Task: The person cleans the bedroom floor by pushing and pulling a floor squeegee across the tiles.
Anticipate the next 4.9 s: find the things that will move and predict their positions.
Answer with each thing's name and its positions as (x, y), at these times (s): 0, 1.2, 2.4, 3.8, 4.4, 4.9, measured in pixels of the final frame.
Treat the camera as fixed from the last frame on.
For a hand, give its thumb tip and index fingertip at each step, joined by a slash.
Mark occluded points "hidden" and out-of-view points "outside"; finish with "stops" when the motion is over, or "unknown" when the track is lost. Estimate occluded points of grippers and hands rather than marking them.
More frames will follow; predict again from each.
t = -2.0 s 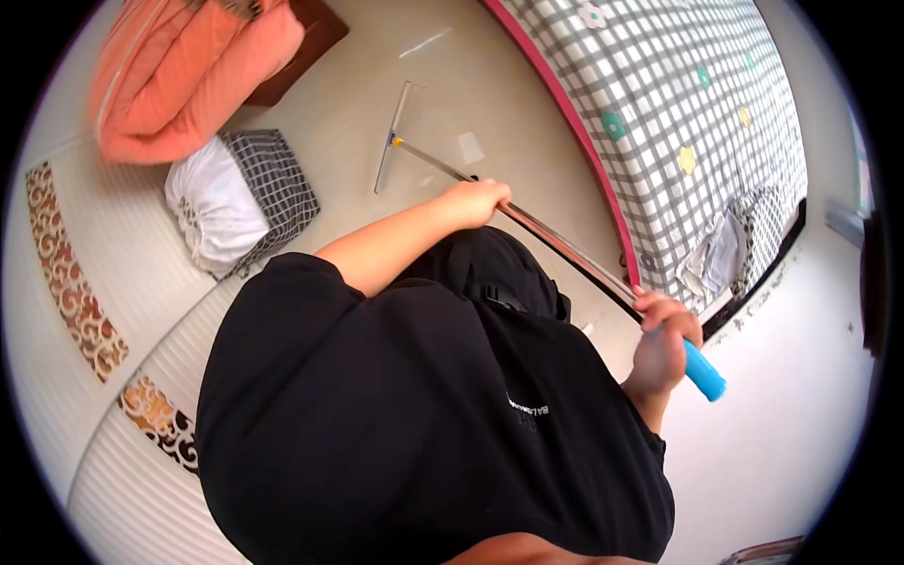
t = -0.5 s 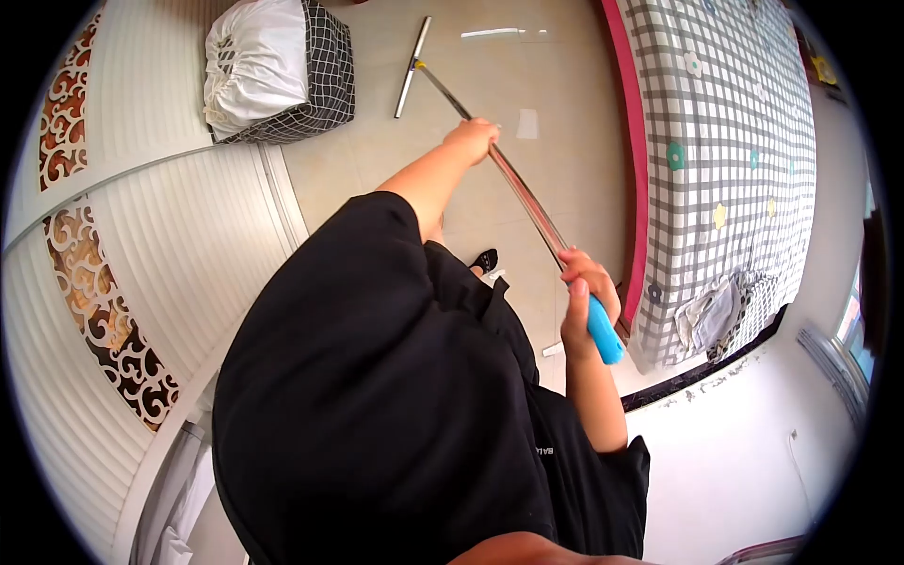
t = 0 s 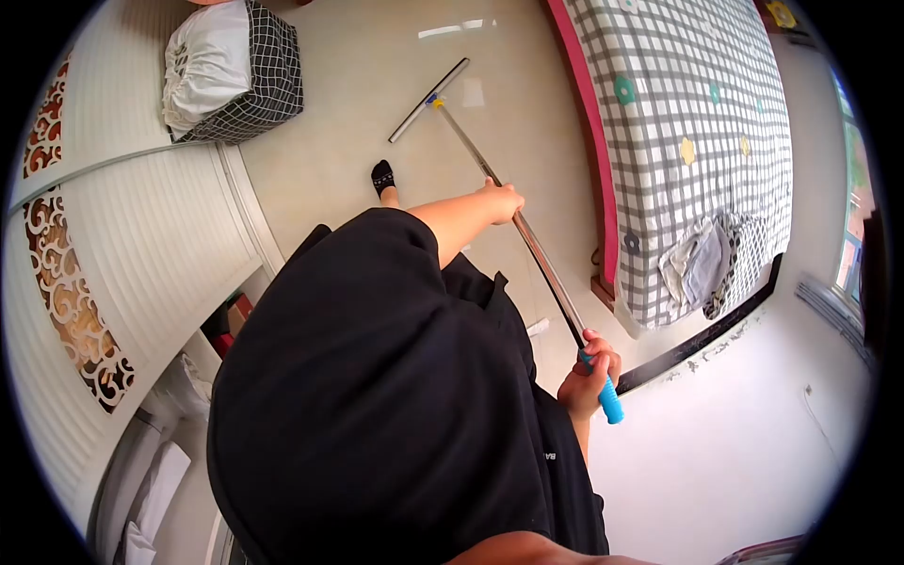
floor squeegee with metal pole and blue grip: (524, 230) (331, 330) (471, 266) (451, 148) (555, 205) (584, 209)
left hand: (503, 214)/(513, 212) (331, 296)/(333, 294) (478, 234)/(482, 229) (423, 142)/(427, 139) (527, 196)/(530, 199) (545, 199)/(554, 204)
right hand: (604, 358)/(592, 363) (368, 410)/(365, 402) (521, 420)/(537, 419) (539, 205)/(541, 209) (628, 336)/(608, 345) (663, 390)/(634, 390)

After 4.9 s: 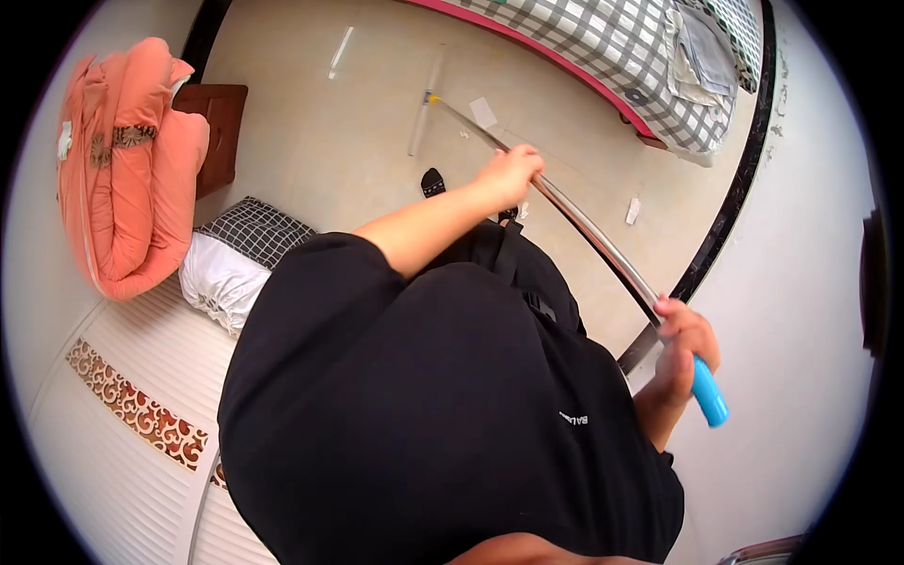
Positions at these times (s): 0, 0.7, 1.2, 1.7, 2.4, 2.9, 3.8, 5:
floor squeegee with metal pole and blue grip: (548, 192) (351, 133) (356, 127) (477, 118) (618, 281) (648, 329) (375, 176) (501, 147)
left hand: (525, 177)/(535, 172) (341, 123)/(325, 111) (347, 101)/(333, 97) (471, 104)/(453, 84) (602, 267)/(601, 245) (626, 305)/(629, 291) (362, 153)/(355, 142) (483, 132)/(486, 118)
right hand: (681, 355)/(667, 350) (395, 197)/(393, 180) (386, 184)/(380, 173) (531, 201)/(532, 194) (647, 371)/(647, 367) (674, 427)/(674, 419) (443, 263)/(440, 256) (551, 249)/(553, 246)

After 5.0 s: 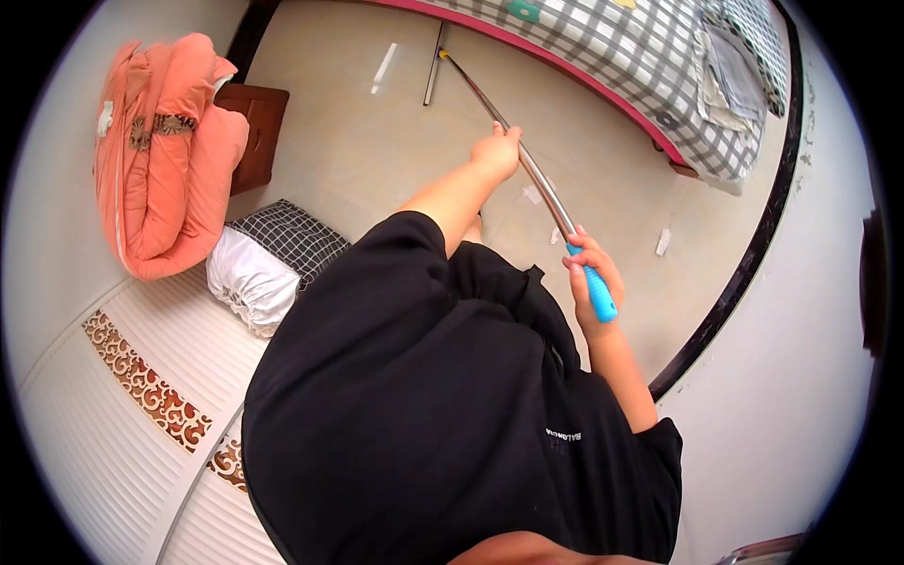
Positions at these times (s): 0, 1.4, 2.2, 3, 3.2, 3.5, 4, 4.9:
floor squeegee with metal pole and blue grip: (527, 161) (647, 393) (495, 283) (419, 262) (463, 272) (551, 305) (624, 386) (582, 429)
flat white paper scrap: (533, 194) (533, 194) (533, 194) (533, 194) (533, 194) (533, 194) (549, 193) (572, 225)
left hand: (512, 148)/(515, 135) (635, 369)/(635, 362) (474, 258)/(474, 242) (409, 230)/(410, 221) (447, 237)/(447, 227) (532, 273)/(533, 262) (611, 362)/(609, 352) (567, 397)/(565, 387)
right hand: (571, 264)/(573, 261) (637, 475)/(638, 469) (568, 380)/(570, 377) (462, 341)/(458, 340) (507, 358)/(507, 358) (591, 393)/(591, 392) (645, 455)/(642, 452) (615, 503)/(620, 498)

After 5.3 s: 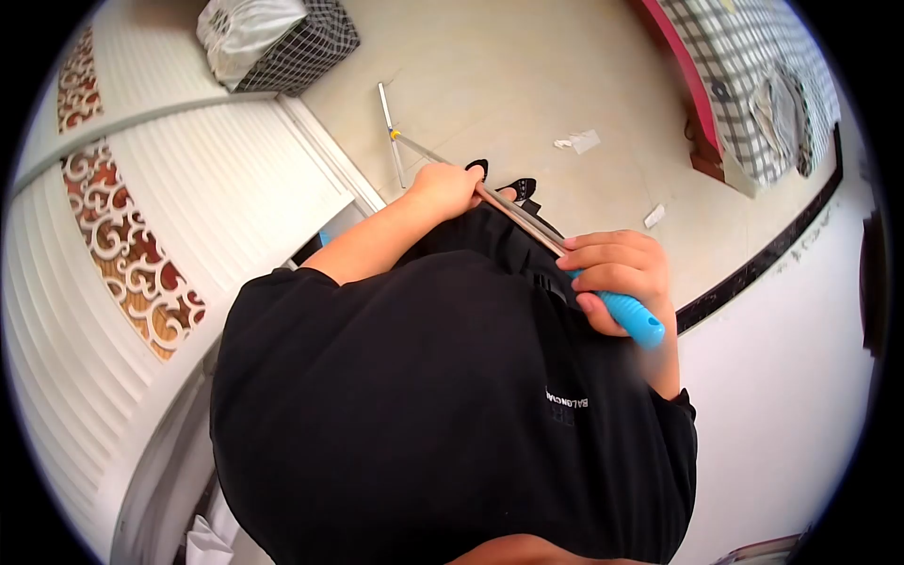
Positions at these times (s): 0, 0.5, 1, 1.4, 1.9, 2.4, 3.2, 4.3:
floor squeegee with metal pole and blue grip: (490, 196) (425, 206) (575, 237) (652, 317) (651, 358) (550, 383) (567, 349) (686, 353)
flat white paper scrap: (585, 141) (585, 141) (585, 141) (585, 141) (585, 141) (585, 141) (585, 141) (597, 182)
left hand: (474, 196)/(469, 183) (420, 199)/(414, 188) (551, 206)/(539, 203) (634, 290)/(633, 285) (637, 329)/(635, 323) (540, 349)/(537, 344) (546, 310)/(546, 305) (671, 333)/(669, 326)
right hand: (580, 287)/(586, 284) (484, 271)/(485, 264) (639, 322)/(636, 321) (685, 400)/(680, 397) (692, 451)/(695, 440) (605, 450)/(607, 445) (616, 411)/(617, 411) (703, 420)/(697, 419)

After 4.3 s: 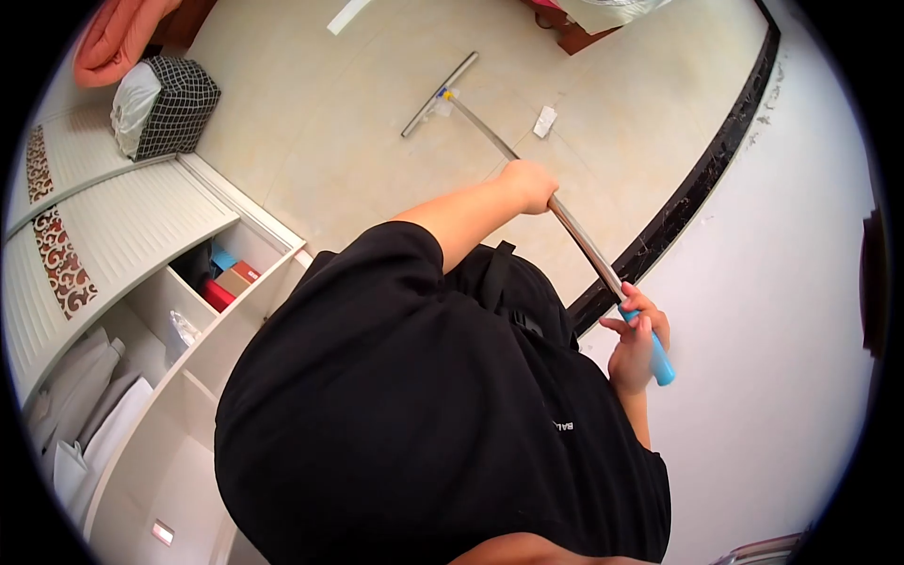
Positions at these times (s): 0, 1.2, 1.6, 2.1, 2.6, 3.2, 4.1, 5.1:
floor squeegee with metal pole and blue grip: (561, 213) (507, 218) (535, 192) (515, 194) (388, 280) (430, 224) (530, 141) (618, 171)
flat white paper scrap: (441, 107) (446, 144) stops
left hand: (543, 206)/(540, 200) (312, 286)/(309, 267) (317, 269)/(317, 248) (325, 266)/(326, 243) (410, 404)/(395, 393) (469, 359)/(441, 352) (577, 247)/(554, 212) (625, 277)/(630, 261)
right hand: (646, 317)/(634, 319) (585, 167)/(589, 179) (661, 181)/(652, 186) (586, 191)/(584, 199) (373, 262)/(368, 251) (396, 200)/(400, 190) (492, 141)/(494, 128) (575, 146)/(580, 133)

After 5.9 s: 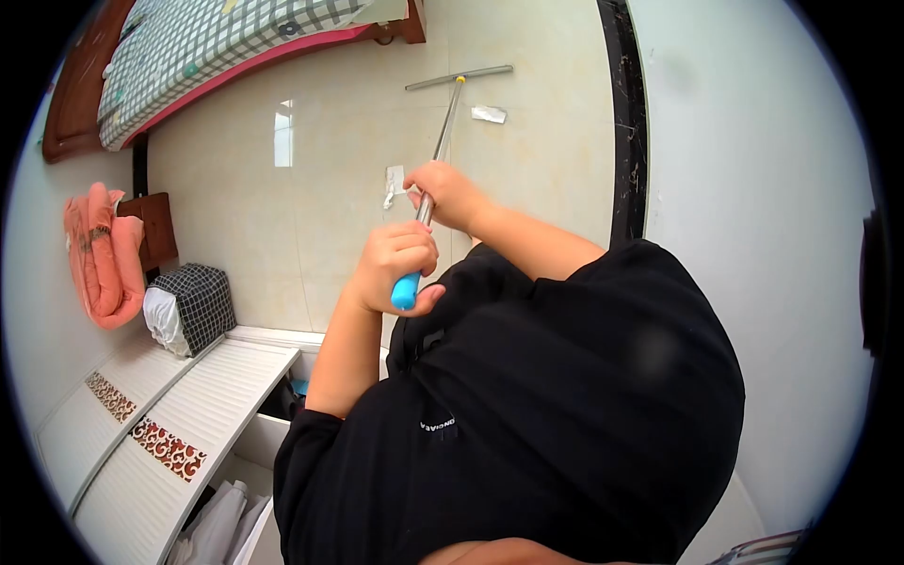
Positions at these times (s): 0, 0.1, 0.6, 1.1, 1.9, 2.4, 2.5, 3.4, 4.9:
floor squeegee with metal pole and blue grip: (427, 203) (421, 244) (407, 342) (525, 204) (579, 140) (524, 277) (496, 310) (540, 192) (494, 273)
folded white paper wrapper: (489, 114) (489, 114) (483, 240) hidden hidden (495, 222) stops
left hand: (437, 286)/(421, 272) (429, 329)/(413, 317) (385, 489)/(366, 468) (497, 355)/(478, 357) (548, 228)/(550, 223) (455, 384)/(459, 386) (427, 417)/(430, 418) (499, 320)/(493, 325) (450, 411)/(433, 398)
right hand: (415, 198)/(411, 189) (412, 232)/(404, 220) (379, 374)/(359, 370) (472, 244)/(466, 236) (539, 167)/(534, 160) (469, 304)/(461, 291) (445, 336)/(435, 327) (493, 223)/(487, 216) (450, 310)/(445, 306)

